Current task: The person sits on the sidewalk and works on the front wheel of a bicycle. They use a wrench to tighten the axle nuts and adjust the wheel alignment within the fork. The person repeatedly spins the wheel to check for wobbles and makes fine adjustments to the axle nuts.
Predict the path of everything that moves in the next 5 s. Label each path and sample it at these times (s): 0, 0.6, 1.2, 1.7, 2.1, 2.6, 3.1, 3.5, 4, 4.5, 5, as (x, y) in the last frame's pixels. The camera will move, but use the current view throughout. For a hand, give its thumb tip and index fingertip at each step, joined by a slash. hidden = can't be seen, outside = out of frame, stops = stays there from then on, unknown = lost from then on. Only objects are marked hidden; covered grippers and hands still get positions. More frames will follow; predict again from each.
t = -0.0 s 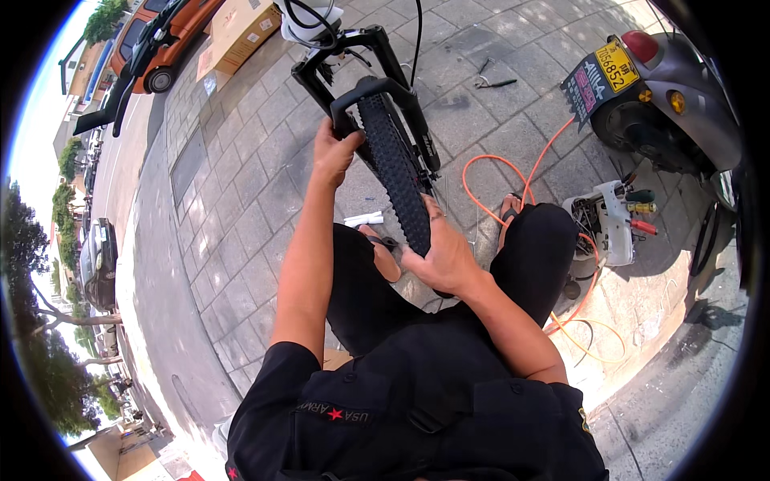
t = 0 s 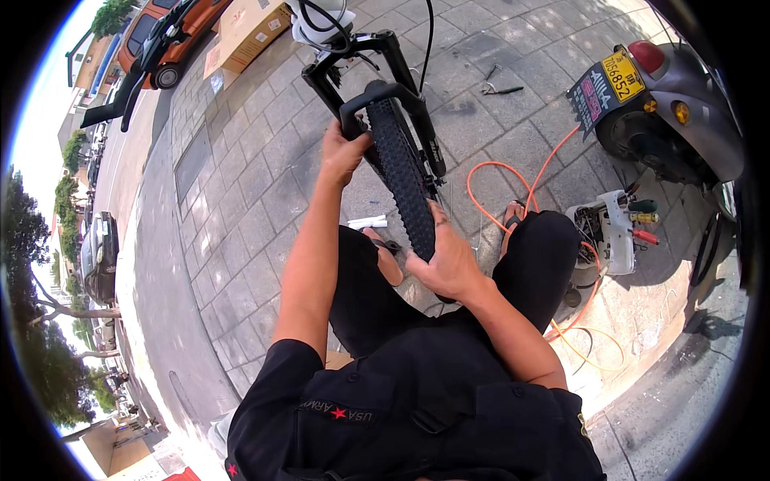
bicycle with black suspension fork: (375, 94) (369, 108) (374, 119) (369, 115) stops
bicycle front wheel with knobby tire: (404, 183) (396, 193) (409, 197) (400, 201) stops
left hand: (371, 135)/(361, 120) (370, 143)/(358, 131) (371, 153)/(362, 144) (363, 149)/(356, 140) (358, 152)/(354, 135) stops
right hand: (403, 252)/(434, 201) (418, 250)/(426, 217) (454, 178)/(450, 176) (459, 184)/(454, 189) (452, 194)/(447, 189) (443, 195)/(438, 192) (448, 195)/(441, 187) (449, 190)/(445, 187) (445, 185)/(443, 192) stops

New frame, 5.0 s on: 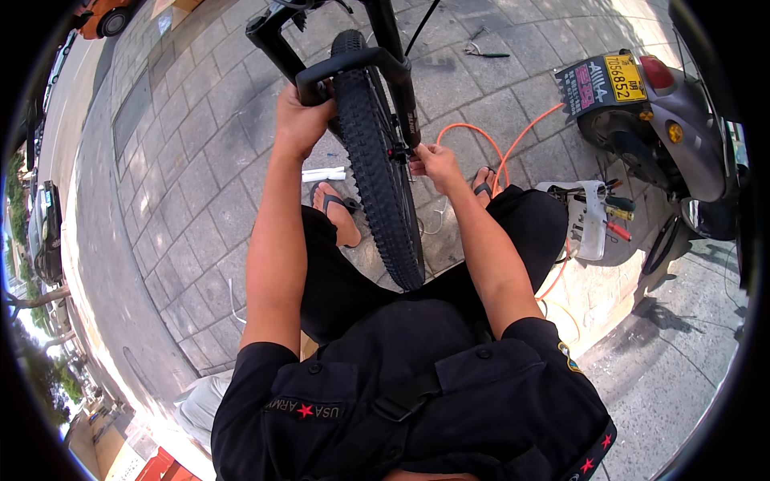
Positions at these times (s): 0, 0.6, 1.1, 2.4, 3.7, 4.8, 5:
bicycle with black suspension fork: (350, 59) (356, 58) (360, 61) (365, 34) (370, 47) stops
bicycle front wheel with knobby tire: (378, 164) (380, 162) (384, 164) (396, 166) stops
left hand: (330, 102)/(330, 81) (341, 99)/(335, 87) (345, 99)/(338, 89) (367, 94)/(355, 69) (389, 163)/(386, 152) stops
right hand: (416, 143)/(412, 153) (420, 145)/(420, 154) (419, 145)/(418, 153) (320, 38)/(370, 30) (340, 48)/(386, 43) stops

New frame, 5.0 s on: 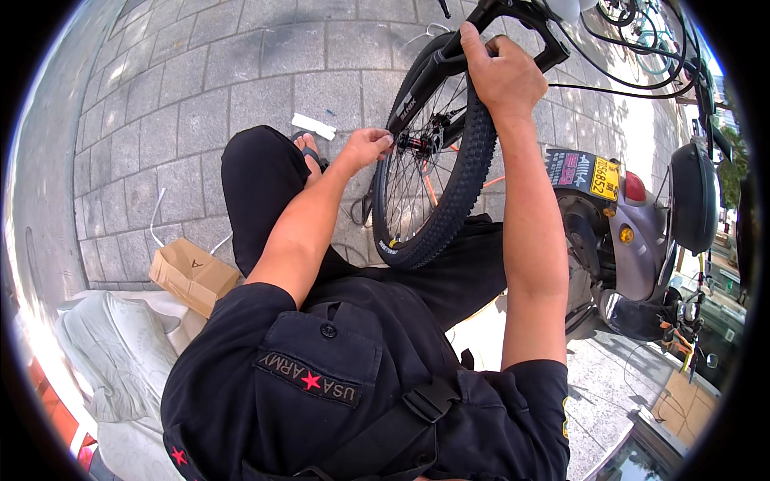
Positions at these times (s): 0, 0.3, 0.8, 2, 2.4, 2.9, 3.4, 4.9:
bicycle with black suspension fork: (484, 48) (483, 47) (482, 48) (484, 50) (483, 48) (424, 100) (426, 108) outside
bicycle front wheel with knobby tire: (432, 148) (433, 146) (433, 148) (435, 150) (436, 150) (441, 160) (445, 166) (384, 124)
left hand: (389, 142)/(390, 135) (390, 141)/(390, 134) (387, 142)/(388, 132) (388, 138)/(389, 131) (388, 139)/(389, 138) (389, 135)/(387, 138) (388, 135)/(386, 138) (404, 29)/(401, 15)
right hand: (464, 33)/(487, 52) (465, 32)/(489, 53) (466, 34)/(489, 50) (465, 34)/(489, 53) (465, 33)/(488, 52) (468, 25)/(493, 50) (450, 26)/(468, 44) (525, 286)/(525, 284)

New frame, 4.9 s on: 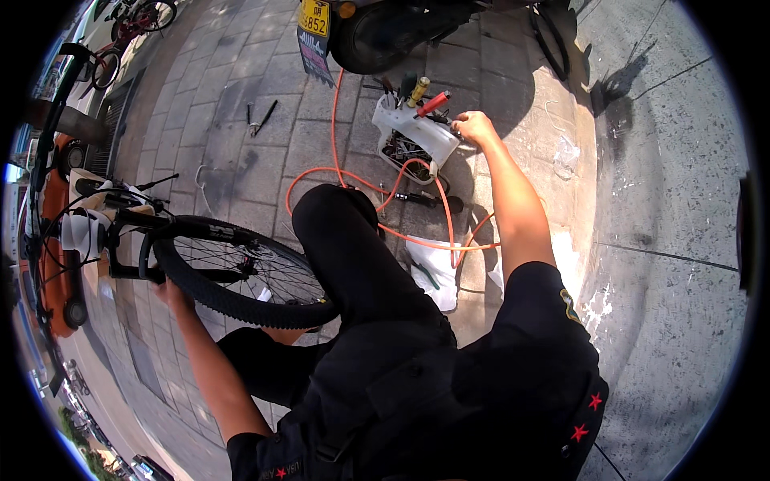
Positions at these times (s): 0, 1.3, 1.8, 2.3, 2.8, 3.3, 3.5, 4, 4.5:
bicycle with black suspension fork: (147, 247) (154, 225) (163, 230) (183, 258) (186, 257) (177, 250) (179, 250) (159, 225) (159, 234)
bicycle front wheel with knobby tire: (244, 272) (247, 264) (243, 276) (237, 273) (242, 270) (252, 263) (253, 260) (244, 271) (222, 276)
silver wrench: (450, 125) (392, 138) (296, 232) (296, 232) (298, 234) (299, 236) (301, 236) (292, 237) (285, 239)
left hand: (169, 263)/(161, 261) (173, 247)/(165, 247) (175, 257)/(166, 258) (171, 261)/(161, 265) (179, 259)/(169, 258) (175, 252)/(170, 246) (178, 252)/(165, 248) (178, 258)/(159, 252) (136, 263)/(143, 257)
right hand: (455, 125)/(458, 119) (368, 75)/(365, 101) (291, 234)/(297, 232) (291, 240)/(297, 239) (310, 237)/(317, 239) (299, 243)/(304, 242) (300, 242)/(306, 238) (290, 243)/(295, 240) (287, 242)/(285, 235)

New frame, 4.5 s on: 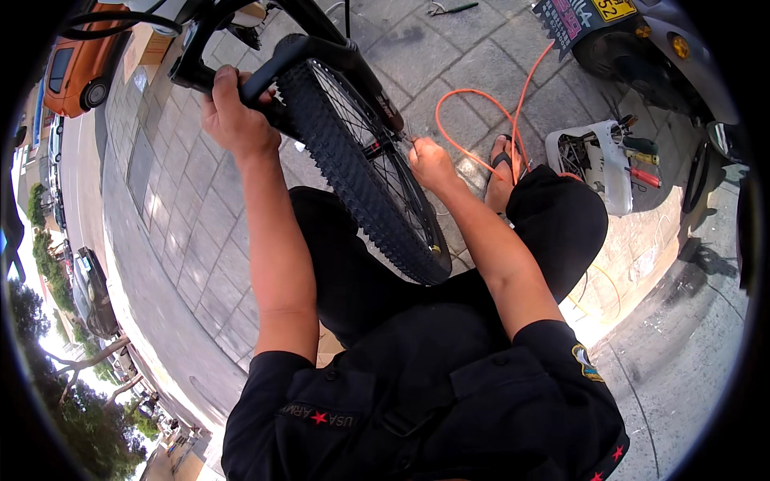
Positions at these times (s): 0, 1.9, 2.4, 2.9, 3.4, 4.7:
bicycle with black suspension fork: (292, 51) (305, 69) (302, 74) (308, 64) (300, 60) (312, 41)
bicycle front wheel with knobby tire: (361, 166) (347, 155) (333, 162) (358, 159) (357, 166) (347, 172)
silver wrench: (413, 146) (427, 163) (460, 153) (430, 160) (425, 162) hidden
left hand: (222, 73)/(239, 70) (242, 75)/(250, 75) (254, 72)/(259, 73) (253, 72)/(257, 71) (242, 72)/(252, 70) (274, 63)/(277, 70)
right hand: (414, 150)/(414, 140) (429, 172)/(429, 162) (444, 180)/(444, 175) (435, 173)/(439, 167) (430, 174)/(430, 165) (420, 147)/(426, 150)

